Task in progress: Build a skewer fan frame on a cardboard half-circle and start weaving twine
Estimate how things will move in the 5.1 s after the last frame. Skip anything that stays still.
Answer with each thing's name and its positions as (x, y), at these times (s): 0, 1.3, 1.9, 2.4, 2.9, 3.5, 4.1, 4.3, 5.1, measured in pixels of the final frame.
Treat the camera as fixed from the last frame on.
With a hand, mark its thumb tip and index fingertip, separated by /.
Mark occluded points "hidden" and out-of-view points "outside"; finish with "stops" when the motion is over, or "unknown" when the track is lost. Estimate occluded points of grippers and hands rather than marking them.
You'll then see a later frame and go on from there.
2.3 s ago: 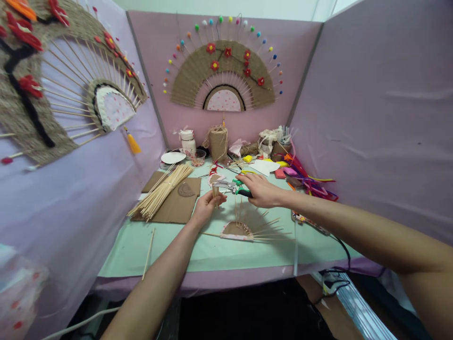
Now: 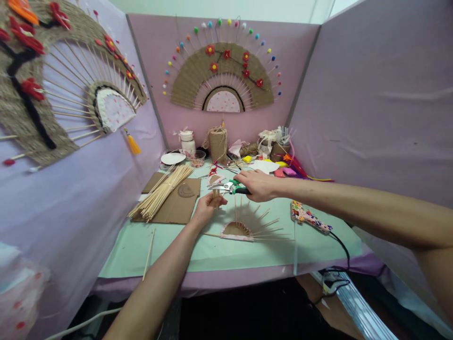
green-handled cutting shears: (234, 187) (263, 179) (265, 183) stops
small bunch of short skewers: (216, 197) (209, 194) (214, 196) (209, 193) (209, 193) (196, 189) (200, 193) (204, 196) (229, 186)
thin bamboo skewer piece: (148, 254) (148, 254) (148, 254) (205, 176) (225, 182) (215, 181) hidden hidden hidden
left hand: (224, 196)/(223, 198) (215, 188)/(213, 190) (217, 190)/(215, 192) (213, 186)/(212, 190) (213, 186)/(211, 187) (198, 183)/(198, 185) (203, 186)/(202, 188) (209, 188)/(208, 191) (224, 192)/(226, 193)
right hand: (246, 192)/(235, 183) (258, 181)/(270, 176) unknown

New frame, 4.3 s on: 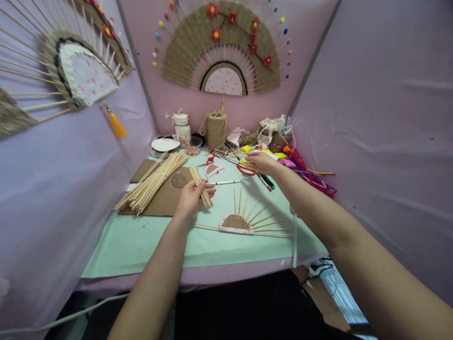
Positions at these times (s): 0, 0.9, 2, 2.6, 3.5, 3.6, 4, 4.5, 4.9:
small bunch of short skewers: (200, 187) (228, 177) (209, 188) stops
floral hot glue gun: (305, 210) (305, 210) (300, 205) (321, 195) (262, 216) (259, 217) (246, 217) (238, 219) (235, 219)
single short skewer: hidden hidden hidden (214, 173) (209, 201) (206, 204) (202, 207) (202, 206) (199, 200)
left hand: (207, 180)/(206, 182) (223, 184)/(224, 185) (220, 185)/(222, 185) (213, 175)/(217, 177) (215, 200)/(208, 197) (211, 201)/(202, 197) (204, 204)/(197, 204) (201, 198)/(197, 203) (197, 199)/(191, 199)
right hand: (242, 153)/(241, 153) (319, 223)/(313, 221) (303, 210)/(301, 204) (320, 200)/(313, 199) (261, 233)/(274, 240) (258, 234)/(274, 240) (247, 233)/(266, 240) (238, 230)/(261, 240) (235, 228)/(258, 239)

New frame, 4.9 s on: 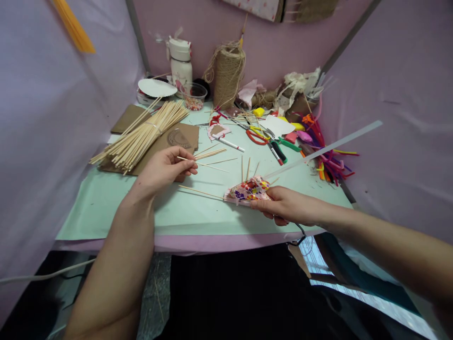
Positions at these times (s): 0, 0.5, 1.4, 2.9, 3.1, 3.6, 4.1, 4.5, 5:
floral hot glue gun: (249, 191) (247, 191) (249, 192) (312, 180) (306, 181) (319, 188) stops
single short skewer: (202, 164) (201, 165) (201, 176) (206, 190) stops
left hand: (199, 162)/(191, 162) (197, 164)/(191, 163) (197, 170)/(193, 171) (200, 183)/(197, 186) (199, 183)/(197, 186) (200, 183)/(197, 187) (199, 185)/(196, 188) (201, 183)/(203, 183) (207, 186)/(210, 184)
right hand: (246, 201)/(270, 214) (243, 201)/(268, 214) (246, 202)/(274, 215) (313, 191)/(310, 181) (311, 190)/(310, 179) (268, 213)/(261, 194) (236, 217)/(233, 201) stops

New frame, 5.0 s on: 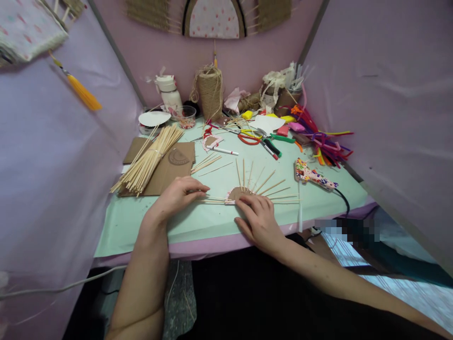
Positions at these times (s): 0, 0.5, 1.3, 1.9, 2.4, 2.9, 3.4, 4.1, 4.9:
left hand: (207, 193)/(209, 191) (211, 195)/(217, 195) (212, 194)/(217, 198) (212, 195)/(216, 199) (212, 195)/(215, 200) (213, 195)/(214, 200) (213, 195)/(213, 200) (212, 195)/(214, 201) (206, 193)/(216, 192)

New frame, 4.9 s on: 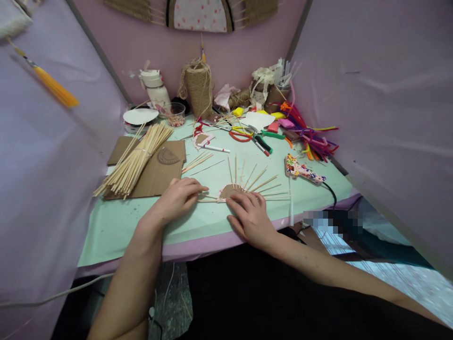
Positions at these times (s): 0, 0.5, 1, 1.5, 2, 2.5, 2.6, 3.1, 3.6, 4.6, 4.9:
left hand: (197, 193)/(208, 191) (181, 181)/(191, 179) (136, 175)/(141, 161) (161, 183)/(166, 166) (163, 184)/(168, 168) (154, 178)/(158, 164) (153, 178)/(157, 165) (155, 177)/(161, 168) (190, 185)/(195, 187) (199, 192)/(201, 194) (199, 191)/(205, 196)

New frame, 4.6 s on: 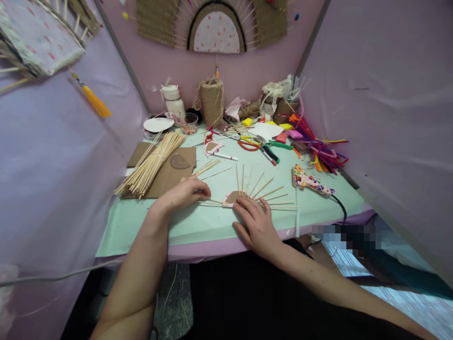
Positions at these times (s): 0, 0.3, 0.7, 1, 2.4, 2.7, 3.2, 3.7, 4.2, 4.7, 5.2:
white pen: (224, 157) (224, 157) (224, 157) (224, 155) (207, 180) (207, 182) (206, 183) (197, 194) (204, 186) stops
left hand: (207, 196)/(209, 198) (207, 196)/(212, 200) (207, 195)/(211, 201) (207, 195)/(211, 200) (205, 194)/(211, 200) (204, 194)/(211, 200) (200, 189)/(210, 186) (197, 189)/(203, 187) (220, 210)/(224, 208) (220, 210)/(225, 207) (216, 207)/(223, 204)
right hand: (236, 221)/(233, 207) (236, 221)/(233, 206) (242, 214)/(238, 200) (237, 159)/(236, 158) (211, 176)/(205, 176) (217, 179)/(219, 178) (219, 169)/(220, 166) (249, 209)/(246, 205) (237, 220)/(231, 210) (233, 217)/(228, 207) (232, 218)/(229, 207)

